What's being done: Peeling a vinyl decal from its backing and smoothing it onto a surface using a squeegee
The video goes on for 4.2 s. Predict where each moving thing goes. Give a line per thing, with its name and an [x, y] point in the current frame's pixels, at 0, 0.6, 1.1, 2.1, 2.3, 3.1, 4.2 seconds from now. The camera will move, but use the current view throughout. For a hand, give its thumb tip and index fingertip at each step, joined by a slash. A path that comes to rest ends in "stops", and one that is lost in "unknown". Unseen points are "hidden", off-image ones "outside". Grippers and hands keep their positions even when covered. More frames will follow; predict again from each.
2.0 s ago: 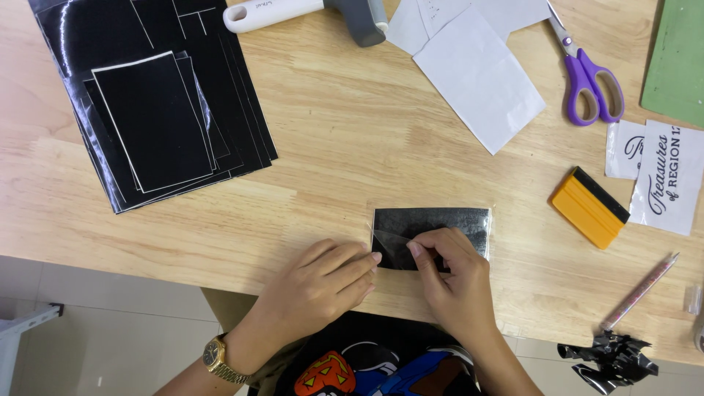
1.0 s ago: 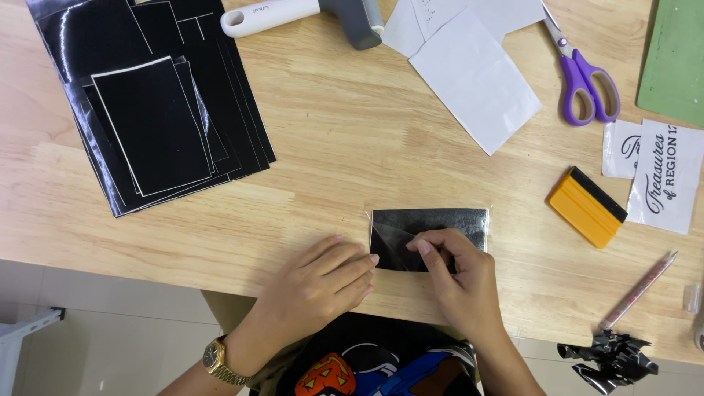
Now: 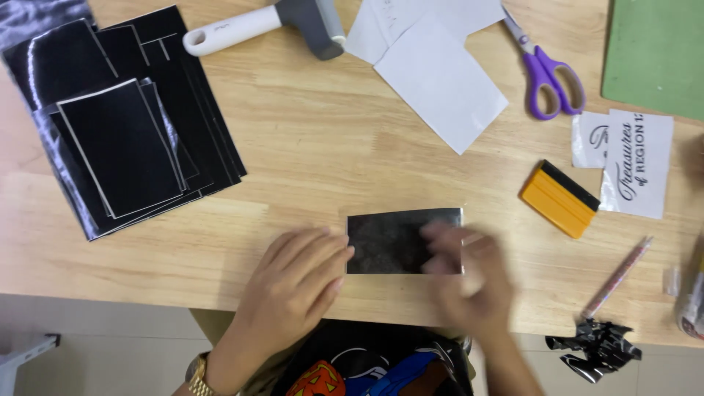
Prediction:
orange squeegee with black edge: [560, 199] [491, 223] [387, 245] [369, 254] [368, 213] [364, 254] [408, 186]
left hand: [345, 280]/[353, 253] [352, 309]/[352, 277] [334, 290]/[344, 282] [327, 295]/[331, 295] [330, 290]/[331, 290] [325, 297]/[327, 294] [329, 283]/[334, 288]
right hand: [440, 261]/[449, 243] [474, 231]/[496, 187] [373, 248]/[388, 209] [358, 257]/[365, 225] [355, 219]/[365, 187] [351, 255]/[359, 225] [388, 191]/[407, 156]

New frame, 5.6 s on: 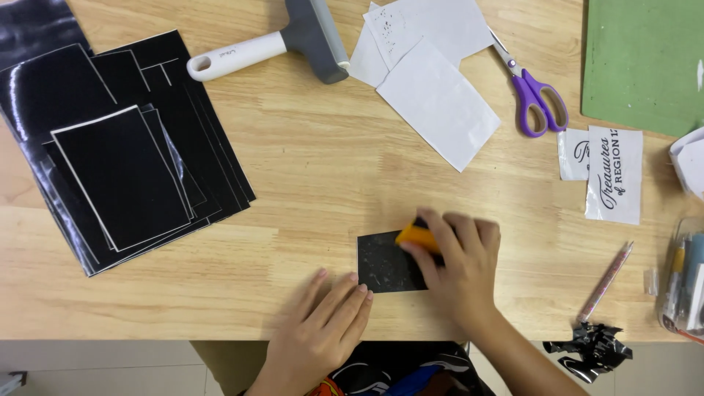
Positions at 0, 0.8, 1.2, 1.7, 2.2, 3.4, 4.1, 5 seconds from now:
orange squeegee with black edge: [426, 236] [468, 247] [432, 234] [384, 264] [510, 256] [480, 224] [464, 242] [438, 288]
left hand: [360, 302]/[367, 299] [362, 308]/[367, 299] [361, 304]/[365, 301] [358, 307]/[356, 309] [401, 346]/[385, 289] [417, 287]/[406, 231] [415, 289]/[391, 228] [387, 307]/[364, 234]
right hand: [407, 240]/[421, 214] [450, 233]/[479, 202] [415, 229]/[442, 193] [373, 259]/[395, 224] [487, 249]/[514, 213] [465, 228]/[470, 205] [441, 245]/[454, 216] [422, 286]/[436, 262]

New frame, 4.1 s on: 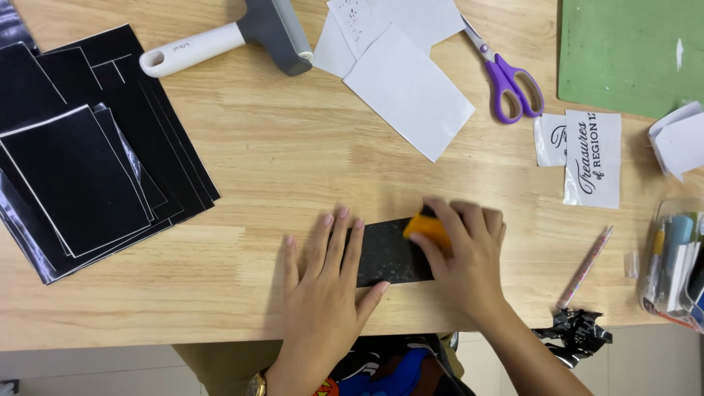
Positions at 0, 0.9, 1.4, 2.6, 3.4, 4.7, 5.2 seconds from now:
black vinyl decal with clear transfer tape: [393, 253] [393, 253] [393, 253] [393, 253] [393, 253] [362, 272] [367, 265]
orange squeegee with black edge: [432, 230] [405, 278] [385, 291] [532, 252] stops
left hand: [388, 280]/[361, 220] [361, 299]/[332, 226] [363, 303]/[331, 230] [339, 306]/[306, 249] [337, 302]/[307, 250] [398, 303]/[401, 305] [407, 295]/[410, 293]
right hand: [416, 235]/[427, 204] [398, 277]/[410, 252] [381, 283]/[389, 262] [455, 229]/[459, 210] [442, 218]/[440, 211] [388, 319]/[401, 329] [421, 318]/[433, 321]

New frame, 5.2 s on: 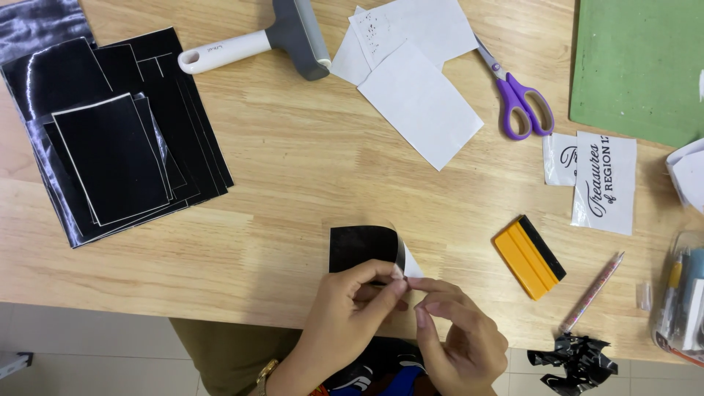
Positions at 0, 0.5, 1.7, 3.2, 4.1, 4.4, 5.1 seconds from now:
white decal backing paper: [410, 266] [423, 274] [414, 269] [401, 264] stops
left hand: [406, 286]/[410, 286] [410, 283]/[423, 280] [408, 280]/[416, 278] [392, 290]/[399, 291] stops
right hand: [417, 309]/[429, 312] [417, 283]/[415, 264] [420, 276]/[416, 270] [410, 283]/[399, 281] [407, 287]/[401, 284] [408, 284]/[405, 290] [409, 286]/[404, 283]

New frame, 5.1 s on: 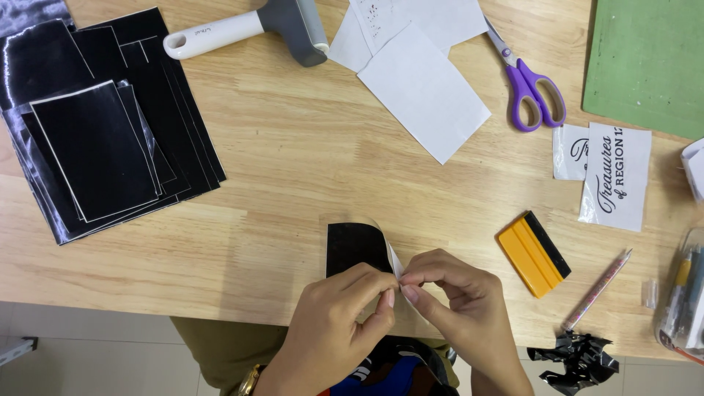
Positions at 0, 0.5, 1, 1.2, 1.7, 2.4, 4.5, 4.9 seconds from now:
black vinyl decal with clear transfer tape: [363, 256] [362, 256] [360, 257] [359, 257] [358, 258] [361, 265] hidden [264, 357]
white decal backing paper: [397, 268] [397, 268] [396, 268] [394, 269] [393, 269] [402, 287] outside hidden
left hand: [387, 294]/[397, 294] [387, 293]/[394, 293] [389, 293]/[397, 290] [388, 294]/[394, 293] [388, 293]/[396, 291] [371, 301]/[370, 317] unknown
right hand: [405, 289]/[400, 286] [407, 292]/[398, 287] [406, 295]/[399, 289] [403, 295]/[398, 289] [407, 291]/[401, 291] [419, 279]/[412, 282] [701, 170]/outside unknown

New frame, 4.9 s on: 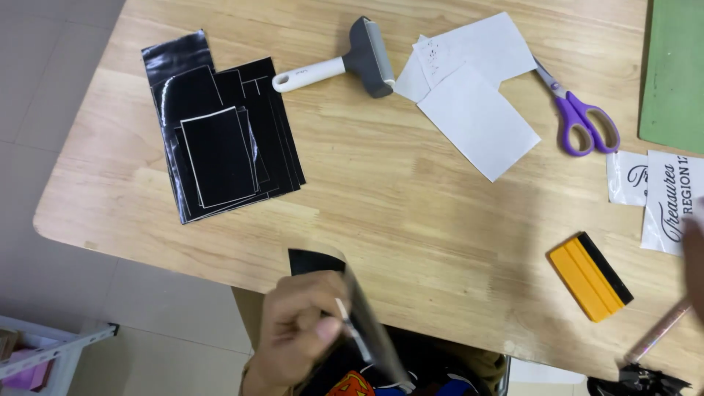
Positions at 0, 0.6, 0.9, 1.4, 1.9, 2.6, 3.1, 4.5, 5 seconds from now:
black vinyl decal with clear transfer tape: [347, 297] [428, 284] [421, 291] [454, 293] [448, 281] [451, 274] [459, 263] [453, 266] [450, 265]
left hand: [339, 319]/[343, 329] [443, 333]/[450, 343] [438, 346]/[453, 337] [440, 348]/[460, 332] [422, 332]/[421, 346] [404, 260]/[380, 304] [420, 285]/[391, 325] [412, 278]/[381, 325] [410, 276]/[382, 323]

